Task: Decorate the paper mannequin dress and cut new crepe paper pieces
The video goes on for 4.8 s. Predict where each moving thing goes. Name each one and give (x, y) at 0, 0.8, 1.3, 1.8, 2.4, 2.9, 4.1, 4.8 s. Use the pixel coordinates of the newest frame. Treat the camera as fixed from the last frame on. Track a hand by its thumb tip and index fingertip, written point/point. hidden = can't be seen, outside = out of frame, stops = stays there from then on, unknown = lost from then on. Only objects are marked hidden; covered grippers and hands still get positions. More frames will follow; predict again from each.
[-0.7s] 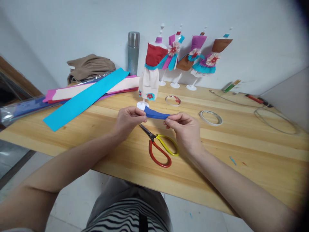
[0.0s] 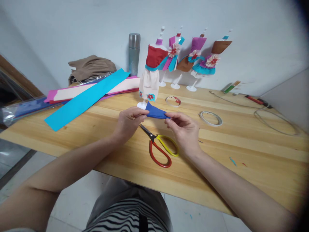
left hand: (145, 116)/(149, 115) (145, 116)/(144, 116) (148, 116)/(145, 115) (149, 118)/(145, 116) (149, 118)/(145, 116) (148, 117)/(144, 115) (148, 117)/(144, 115) (147, 120)/(143, 119)

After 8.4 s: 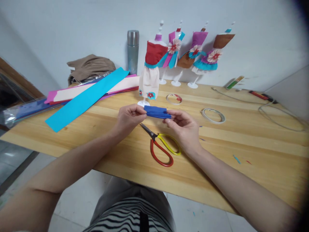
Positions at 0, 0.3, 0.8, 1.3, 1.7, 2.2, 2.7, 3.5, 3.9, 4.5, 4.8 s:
left hand: (148, 116)/(145, 115) (148, 116)/(145, 115) (149, 119)/(146, 118) (149, 119)/(145, 118) (148, 118)/(146, 116) (148, 119)/(147, 114) (147, 121)/(148, 117) (145, 116)/(151, 117) (145, 116)/(150, 117) (145, 117)/(150, 114) (149, 123)/(154, 108)
right hand: (164, 120)/(167, 113) (164, 120)/(170, 118) (165, 121)/(170, 122) (164, 120)/(168, 118) (164, 120)/(166, 115) (164, 120)/(167, 116) (166, 120)/(166, 118) (162, 122)/(164, 116) (162, 122)/(165, 121) (160, 122)/(166, 123) (163, 120)/(169, 121)

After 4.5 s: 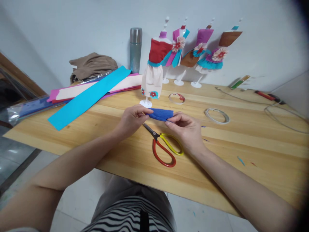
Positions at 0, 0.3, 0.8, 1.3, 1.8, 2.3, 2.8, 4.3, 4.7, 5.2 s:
left hand: (147, 116)/(153, 114) (152, 123)/(156, 107) (156, 127)/(155, 114) (155, 123)/(154, 115) (154, 119)/(153, 117) (151, 117)/(150, 117) (150, 117)/(148, 116) (149, 115)/(153, 116) stops

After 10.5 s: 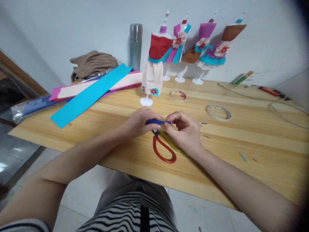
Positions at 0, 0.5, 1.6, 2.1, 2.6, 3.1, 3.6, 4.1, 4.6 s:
dark blue crepe paper piece: (158, 122) (159, 120) (160, 124) (158, 123) (159, 122) (162, 123) (154, 125) (152, 122) (142, 112)
left hand: (160, 127)/(161, 124) (155, 121)/(157, 122) (157, 126)/(161, 120) (155, 123)/(156, 123) (155, 123)/(157, 118) (155, 121)/(152, 124) (150, 125)/(149, 126) (148, 121)/(147, 123) (137, 109)/(137, 112)
right hand: (164, 123)/(166, 125) (164, 121)/(167, 121) (162, 125)/(162, 129) (161, 124)/(161, 127) (162, 124)/(162, 127) (161, 123)/(161, 127) (158, 127)/(156, 128) (159, 123)/(160, 129) (153, 139)/(149, 137)

